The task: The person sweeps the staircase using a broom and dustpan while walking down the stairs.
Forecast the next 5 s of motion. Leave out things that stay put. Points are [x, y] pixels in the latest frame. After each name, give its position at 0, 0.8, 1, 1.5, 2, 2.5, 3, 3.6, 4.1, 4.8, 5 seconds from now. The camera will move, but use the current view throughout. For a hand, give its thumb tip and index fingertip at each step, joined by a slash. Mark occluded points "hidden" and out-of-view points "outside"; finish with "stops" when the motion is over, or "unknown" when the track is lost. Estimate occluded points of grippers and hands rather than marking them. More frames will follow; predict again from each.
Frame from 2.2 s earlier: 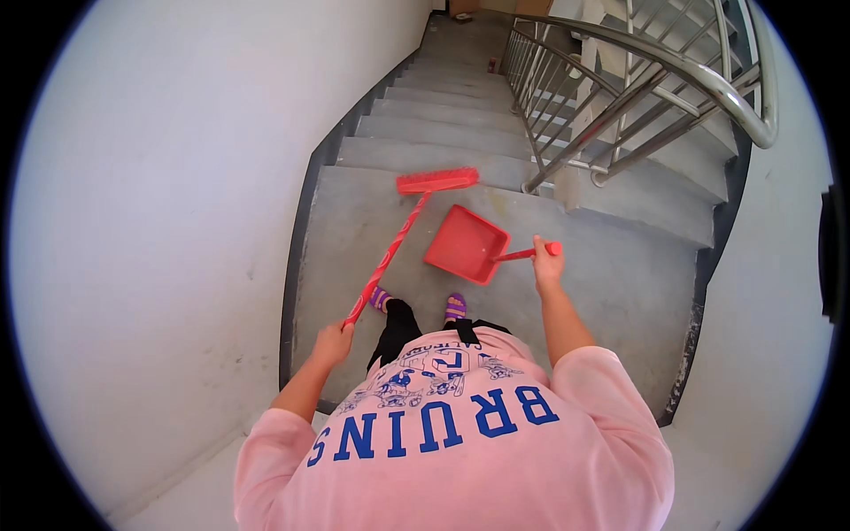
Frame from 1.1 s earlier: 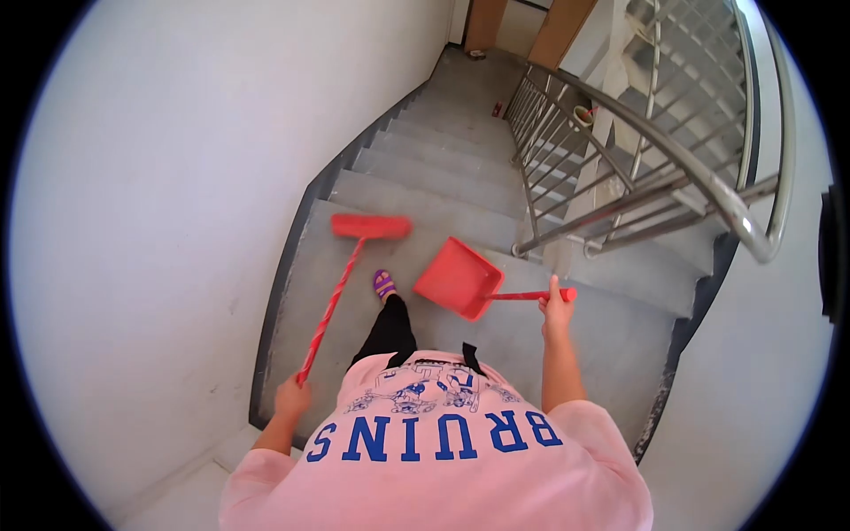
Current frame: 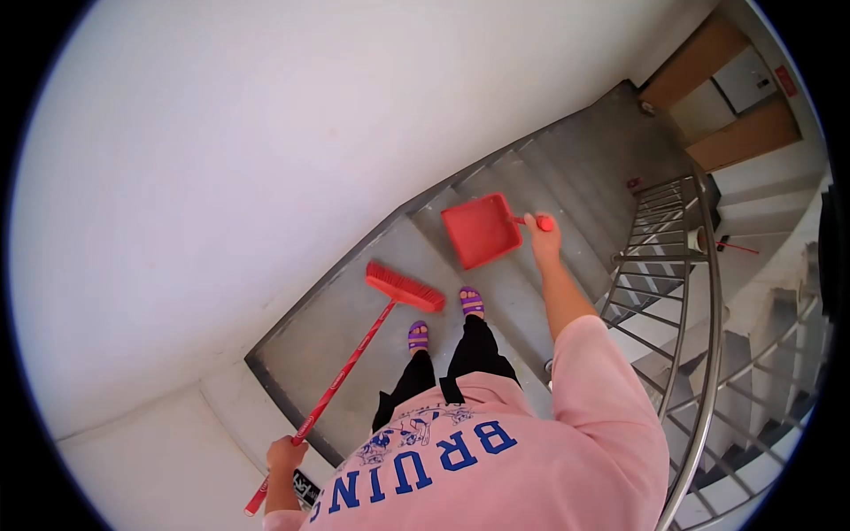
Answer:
red broom: [356, 354] [362, 341] [363, 338] [365, 337] [363, 336] [365, 334] [369, 331] [438, 313] [491, 359] [480, 476] [473, 481]
red long-handled dustpan: [483, 230] [453, 217] stops
left hand: [305, 446]/[296, 445] [328, 441]/[319, 448] [329, 440]/[321, 448] [334, 439]/[325, 448] [330, 437]/[322, 446] [328, 435]/[320, 444] [326, 436]/[317, 444] [316, 390]/[302, 392] [330, 345]/[350, 322] [432, 483]/[443, 473] [445, 500]/[452, 490]
right hand: [528, 216]/[536, 215] [465, 170]/[474, 170] [464, 165]/[471, 166] [469, 150]/[478, 153] [480, 147]/[487, 153] [470, 150]/[478, 155] [472, 152]/[484, 149] [414, 331]/[407, 309] [421, 337]/[424, 334] [475, 448]/[479, 447] [472, 454]/[475, 454]

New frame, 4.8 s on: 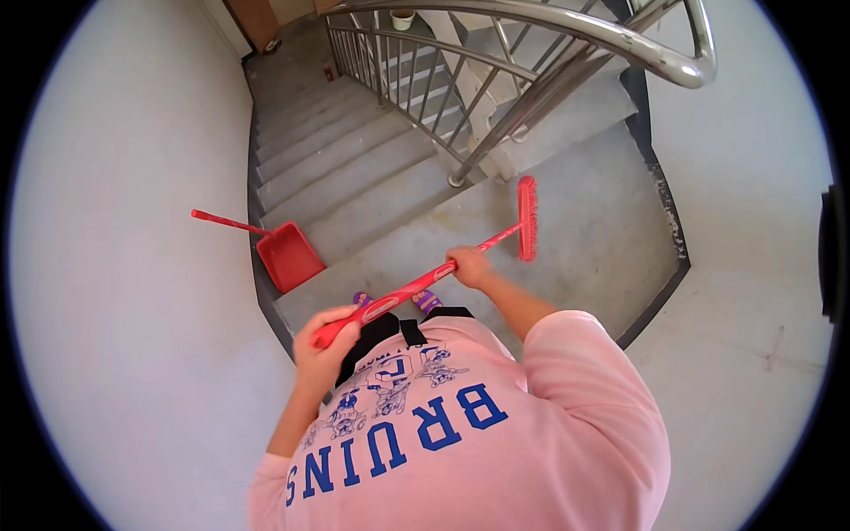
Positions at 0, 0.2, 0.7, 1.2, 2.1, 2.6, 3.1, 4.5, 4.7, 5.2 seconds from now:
red broom: [449, 267] [469, 276] [473, 280] [459, 335] [325, 371] [227, 385] [208, 283] [341, 146] [321, 148] [356, 116]
left hand: [356, 329]/[353, 313] [429, 318]/[422, 306] [416, 375]/[414, 368] [480, 488]/[454, 468] [264, 438]/[263, 424] [173, 463]/[174, 458] [149, 417]/[146, 410] [310, 154]/[308, 156] [293, 156]/[290, 156] [296, 136]/[297, 133]
right hand: [450, 269]/[449, 264] [462, 273]/[462, 269] [419, 306]/[417, 300] [416, 360]/[413, 353] [343, 362]/[342, 359] [245, 389]/[239, 384] [230, 309]/[218, 305] [333, 193]/[331, 187] [315, 196]/[313, 191] [330, 167]/[331, 157]

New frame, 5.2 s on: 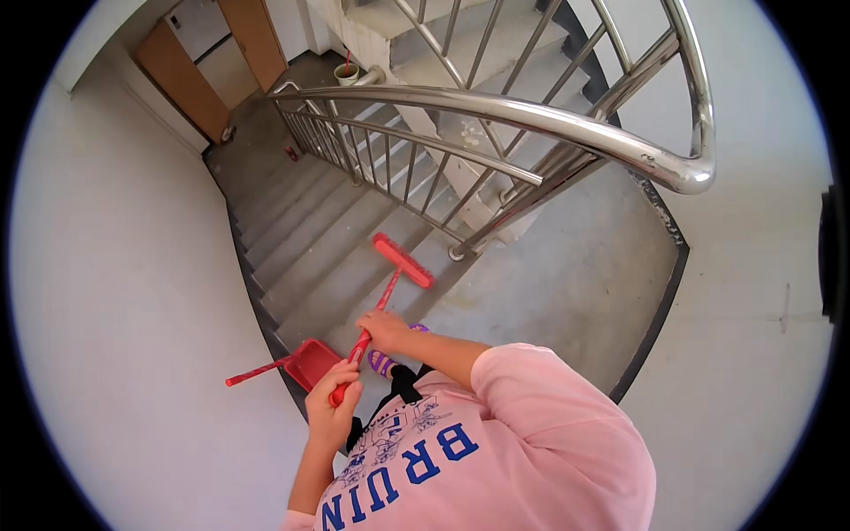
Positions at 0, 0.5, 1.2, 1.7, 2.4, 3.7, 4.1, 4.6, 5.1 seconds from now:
red broom: [382, 303] [367, 327] [286, 374] [297, 299] [347, 231] [326, 238] [350, 238] [318, 250] [268, 287]
left hand: [359, 385]/[357, 379] [341, 397]/[339, 391] [284, 439]/[279, 431] [290, 355]/[284, 346] [327, 264]/[326, 259] [308, 276]/[304, 271] [334, 281]/[332, 274] [297, 289]/[294, 282] [248, 308]/[246, 303]
right hand: [366, 340]/[362, 329] [360, 361]/[360, 348] [302, 394]/[295, 385] [306, 318]/[303, 314] [355, 255]/[350, 251] [333, 263]/[332, 259] [354, 263]/[354, 258] [326, 284]/[326, 276] [285, 311]/[283, 305]

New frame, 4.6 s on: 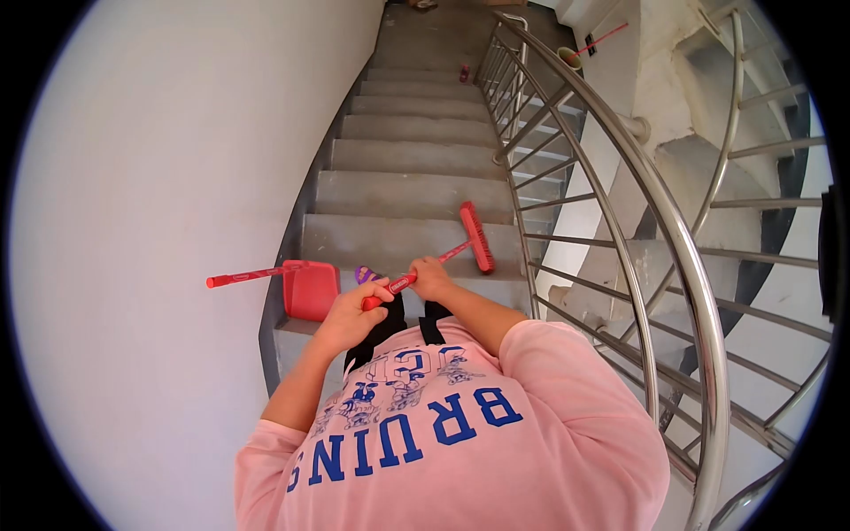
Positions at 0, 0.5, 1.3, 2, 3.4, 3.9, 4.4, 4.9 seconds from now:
red broom: [438, 262] [345, 250] [251, 185] [296, 239] [329, 319] [363, 375] [436, 361] [417, 330]
red long-handled dustpan: [308, 288] [308, 288] [308, 288] [308, 288] [308, 288] [308, 288] [311, 290] [317, 230]
left hand: [383, 312]/[387, 300] [300, 293]/[303, 280] [238, 339]/[236, 333] [355, 228]/[376, 221] [359, 309]/[356, 303] [371, 361]/[368, 356] [425, 367]/[413, 354] [413, 338]/[400, 328]
right hand: [405, 283]/[412, 273] [338, 268]/[340, 258] [231, 171]/[236, 170] [220, 128]/[226, 161] [230, 331]/[239, 318] [208, 326]/[186, 313] [233, 295]/[234, 284] [224, 194]/[227, 186]

